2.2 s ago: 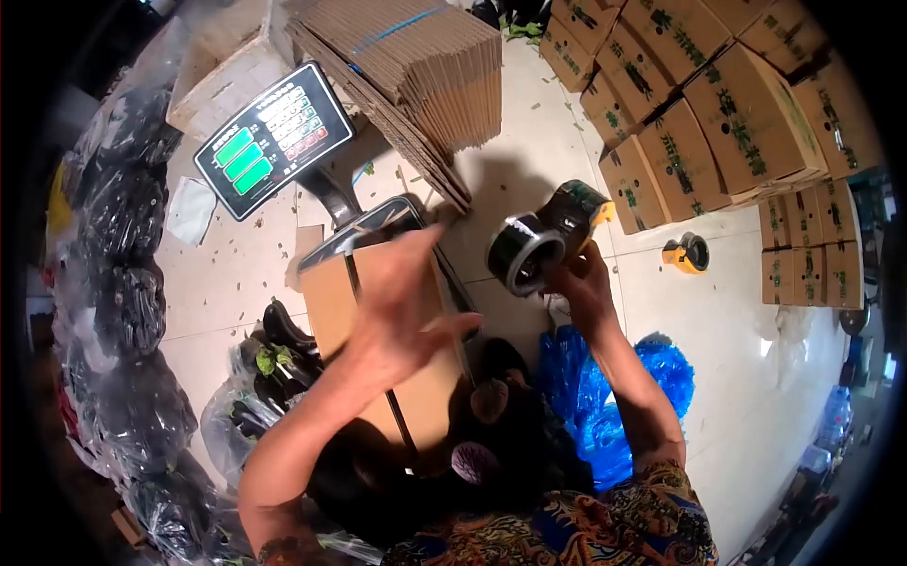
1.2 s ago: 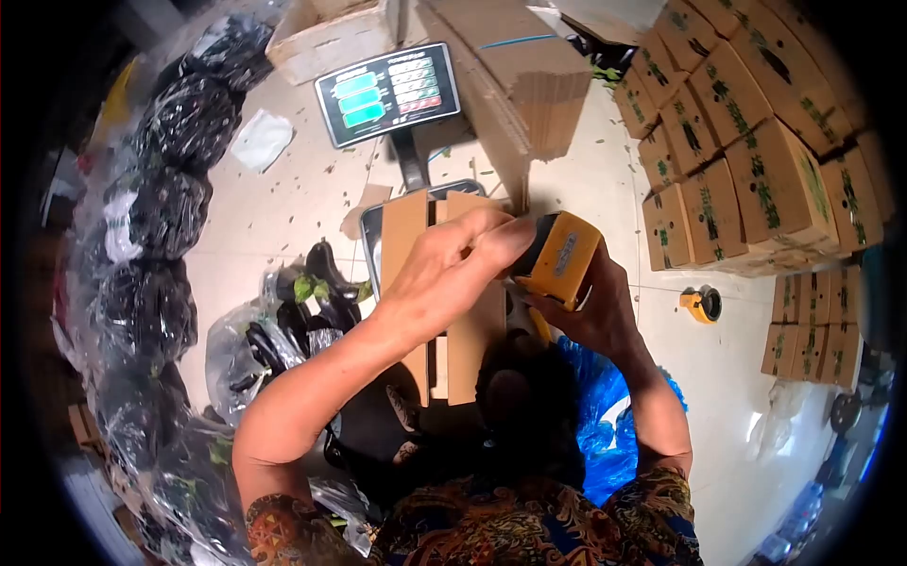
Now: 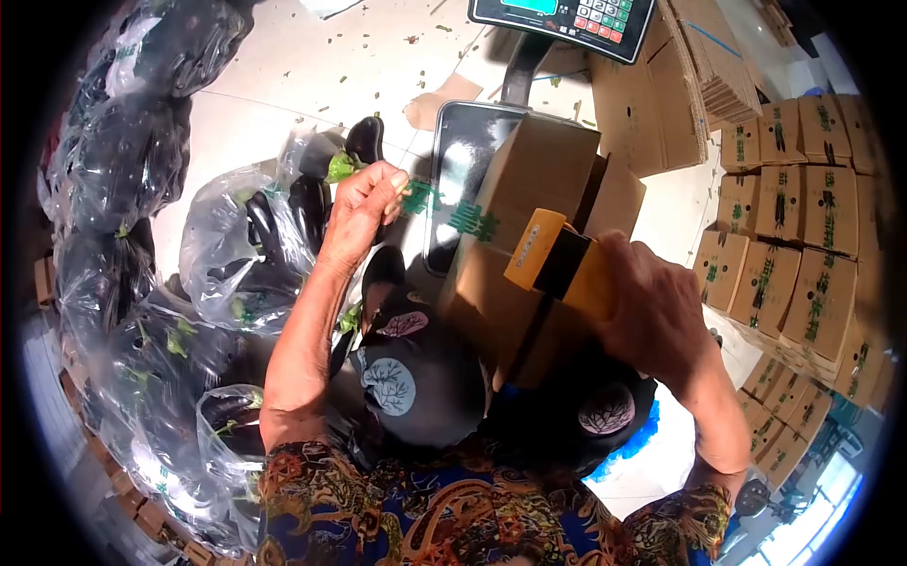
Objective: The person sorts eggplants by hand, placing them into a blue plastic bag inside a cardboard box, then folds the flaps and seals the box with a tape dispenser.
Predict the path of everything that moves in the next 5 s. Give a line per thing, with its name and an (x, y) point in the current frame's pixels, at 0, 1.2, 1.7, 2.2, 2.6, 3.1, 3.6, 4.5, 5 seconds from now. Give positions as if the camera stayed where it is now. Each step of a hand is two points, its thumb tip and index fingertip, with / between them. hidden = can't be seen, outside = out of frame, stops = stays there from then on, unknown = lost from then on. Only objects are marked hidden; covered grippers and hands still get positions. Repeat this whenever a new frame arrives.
yellow tape dispenser with tape roll: (564, 265) (569, 261) (572, 259) (574, 266) (589, 272) (645, 307) (620, 300) (555, 230) (586, 273)
cardboard box with green print: (536, 255) (539, 244) (593, 244) (636, 248) (621, 263) (609, 262) (542, 256) (534, 223) (548, 218)
left hand: (399, 173)/(400, 195) (469, 211)/(465, 209) (593, 192)/(605, 144) (595, 179)/(596, 145) (597, 171)/(590, 155) (594, 168)/(587, 150) (491, 196)/(502, 213) (481, 133)/(454, 124) (459, 129)/(466, 157)
right hand: (594, 302)/(610, 252) (584, 298)/(601, 234) (603, 288)/(613, 242) (595, 296)/(609, 256) (615, 292)/(619, 259) (650, 325)/(665, 289) (618, 313)/(635, 279) (584, 272)/(592, 227) (584, 293)/(601, 264)

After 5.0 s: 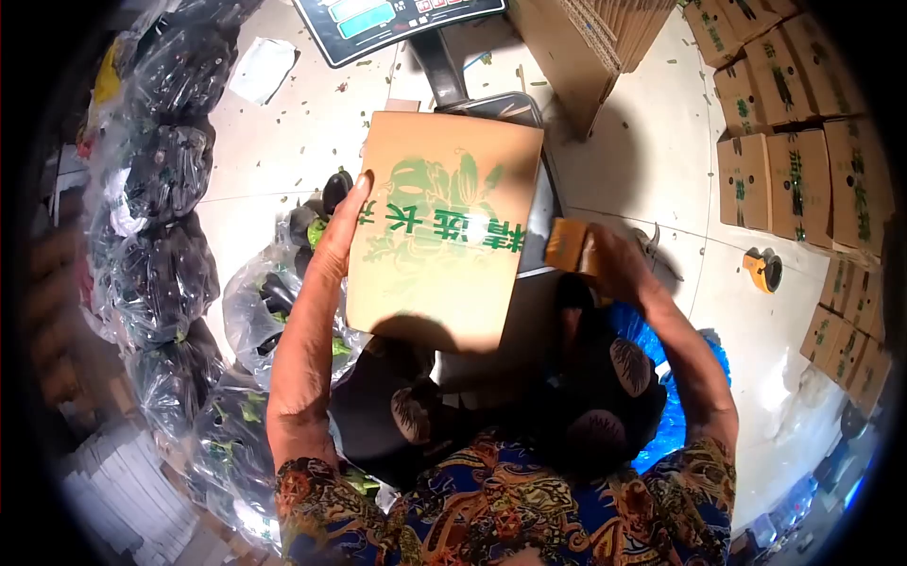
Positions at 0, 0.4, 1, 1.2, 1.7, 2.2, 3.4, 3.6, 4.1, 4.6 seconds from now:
yellow tape dispenser with tape roll: (574, 248) (602, 278) (413, 233) (491, 250) (599, 278) (558, 252) (599, 234) (527, 215) (690, 269) (629, 262)
cardboard box with green print: (442, 233) (495, 257) (440, 240) (429, 229) (425, 235) (427, 235) (507, 268) (484, 271) (510, 232) (517, 238)
left hand: (363, 174)/(397, 188) (409, 179)/(448, 195) (392, 157)/(379, 145) (370, 159)/(358, 151) (369, 158)/(358, 156) (371, 154)/(362, 157) (404, 261)/(420, 271) (390, 287)/(410, 295) (408, 151)/(394, 133) (514, 167)/(546, 181)
right hand: (580, 270)/(586, 233) (611, 287)/(614, 257) (465, 268)/(457, 213) (531, 291)/(531, 240) (608, 301)/(620, 266) (570, 273)/(575, 250) (591, 223)/(575, 192) (515, 203)/(515, 185) (708, 264)/(671, 225) (608, 306)/(651, 250)

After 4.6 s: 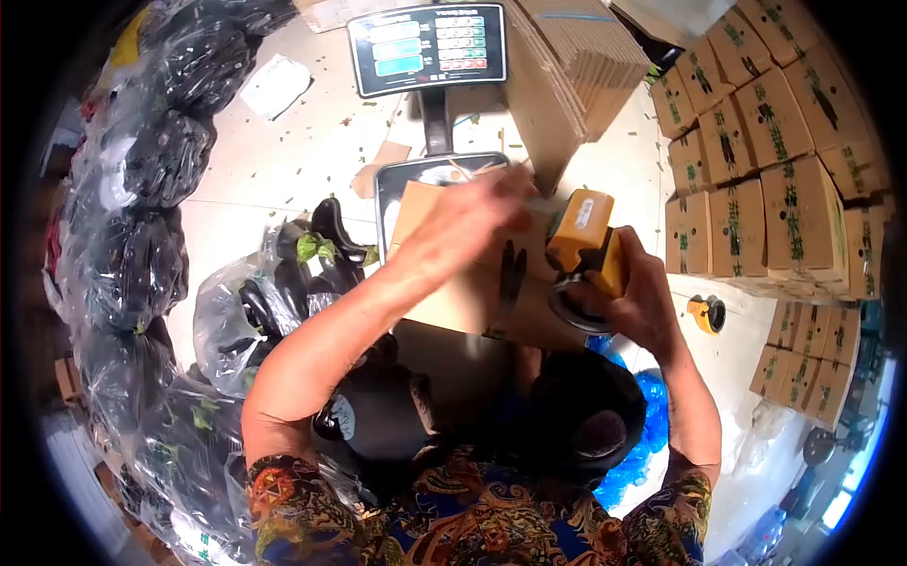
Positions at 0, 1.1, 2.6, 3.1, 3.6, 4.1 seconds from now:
yellow tape dispenser with tape roll: (585, 258) (510, 252) (475, 255) (449, 257) (625, 299) (607, 304)
cardboard box with green print: (489, 269) (489, 269) (481, 270) (475, 275) (514, 274) (523, 271)
left hand: (524, 169)/(530, 199) (316, 193)/(326, 201) (406, 204)/(420, 206) (432, 199)/(415, 172) (438, 192)/(416, 172) (429, 191)/(413, 170)
right hand: (571, 288)/(601, 250) (520, 290)/(544, 243) (489, 279)/(486, 230) (491, 284)/(489, 240) (640, 323)/(649, 291) (599, 322)/(617, 289)

